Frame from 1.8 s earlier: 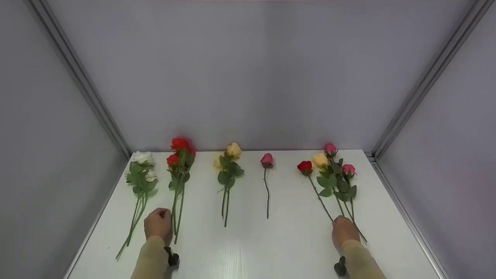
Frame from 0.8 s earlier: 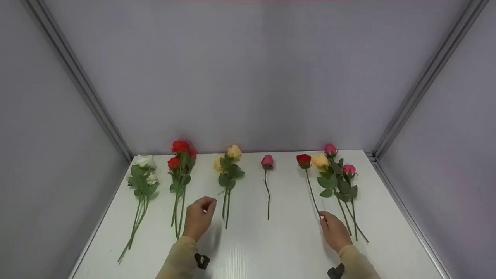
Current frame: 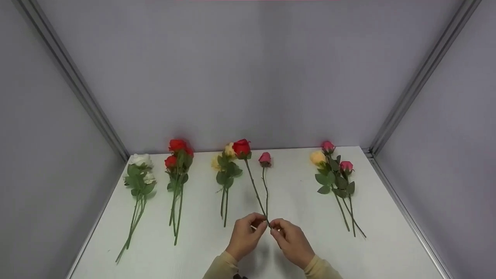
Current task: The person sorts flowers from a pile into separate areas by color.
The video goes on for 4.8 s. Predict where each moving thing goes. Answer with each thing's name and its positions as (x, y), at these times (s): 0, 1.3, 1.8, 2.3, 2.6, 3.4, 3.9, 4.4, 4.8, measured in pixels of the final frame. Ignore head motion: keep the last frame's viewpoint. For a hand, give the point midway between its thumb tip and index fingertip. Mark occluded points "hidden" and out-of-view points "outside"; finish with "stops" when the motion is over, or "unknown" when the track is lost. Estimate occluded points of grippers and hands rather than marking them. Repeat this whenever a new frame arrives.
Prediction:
red rose with bare stem: (251, 177) (247, 177) (223, 161) (182, 158) (175, 168) (176, 173) (183, 175) (187, 179) (186, 180)
left hand: (266, 221) (261, 219) (233, 204) (183, 197) (172, 203) (171, 220) (170, 218) (173, 225) (172, 227)
right hand: (270, 227) (262, 231) (284, 232) (316, 224) (316, 224) (316, 226) stops

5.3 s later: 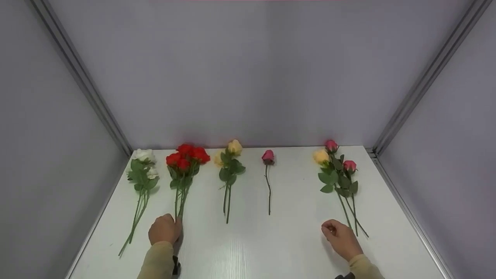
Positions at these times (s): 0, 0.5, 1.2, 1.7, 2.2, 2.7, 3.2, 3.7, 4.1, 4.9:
long-stemmed pink rose with leaves: (343, 181) (343, 181) (346, 182) (353, 179) (348, 161) (318, 158) (289, 161) (275, 162) (269, 167) (268, 174)
left hand: (175, 223) (174, 220) (174, 222) (175, 219) (212, 204) (262, 212) (285, 210) (283, 212) (271, 207) (267, 212)
right hand: (322, 228) (350, 219) (358, 225) (364, 216) (342, 210) (315, 211) (290, 216) (278, 218) (279, 213) (268, 201)

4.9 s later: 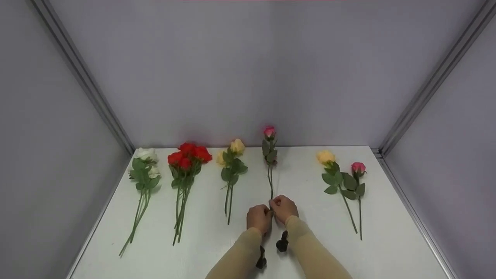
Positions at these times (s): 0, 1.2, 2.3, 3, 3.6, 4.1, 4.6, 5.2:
right hand: (271, 202) (271, 206) (272, 206) (326, 197) (358, 215) (362, 216) (363, 215) (367, 210)

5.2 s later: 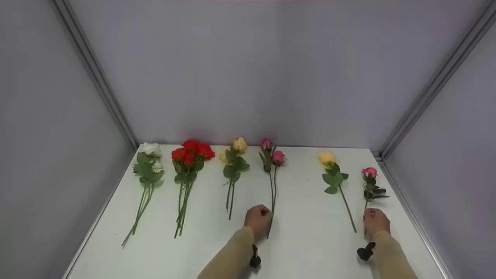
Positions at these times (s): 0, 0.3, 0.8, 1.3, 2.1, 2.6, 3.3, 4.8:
short pink rose with leaves: (369, 196) (364, 194) (351, 182) (324, 168) (293, 165) (275, 169) (275, 175) (272, 177)
left hand: (269, 214) (266, 215) (268, 211) (289, 206) (284, 209) (276, 205) (273, 207) (271, 208)
right hand: (366, 210) (360, 208) (343, 196) (312, 190) (284, 196) (280, 196) (273, 201) (276, 202)

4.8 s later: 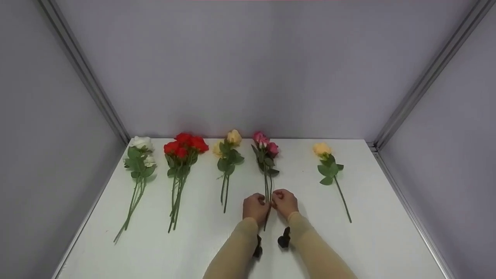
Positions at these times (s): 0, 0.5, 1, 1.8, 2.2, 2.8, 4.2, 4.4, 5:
yellow rose with leaves: (336, 177) (336, 177) (336, 177) (335, 176) (336, 176) (335, 167) (291, 146) (285, 144) (244, 145)
left hand: (266, 200) (268, 201) (268, 203) (267, 203) (267, 202) (265, 197) (280, 198) (273, 195) (239, 191)
right hand: (272, 194) (314, 187) (348, 200) (345, 204) (346, 203) (341, 197) (277, 185) (271, 183) (238, 176)

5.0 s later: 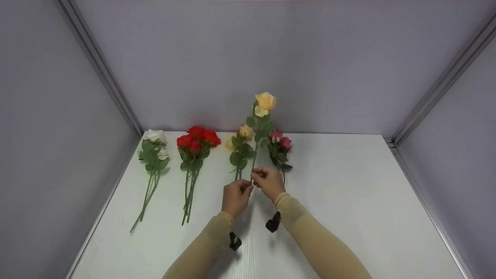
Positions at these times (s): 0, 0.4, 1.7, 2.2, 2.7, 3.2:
yellow rose with leaves: (258, 140) (246, 151) (241, 159) (241, 159) (245, 161) (246, 160)
left hand: (252, 187) (242, 195) (237, 196) (235, 196) (234, 194) (225, 187)
right hand: (251, 172) (245, 160) (238, 177) (238, 179) (241, 180) (272, 181)

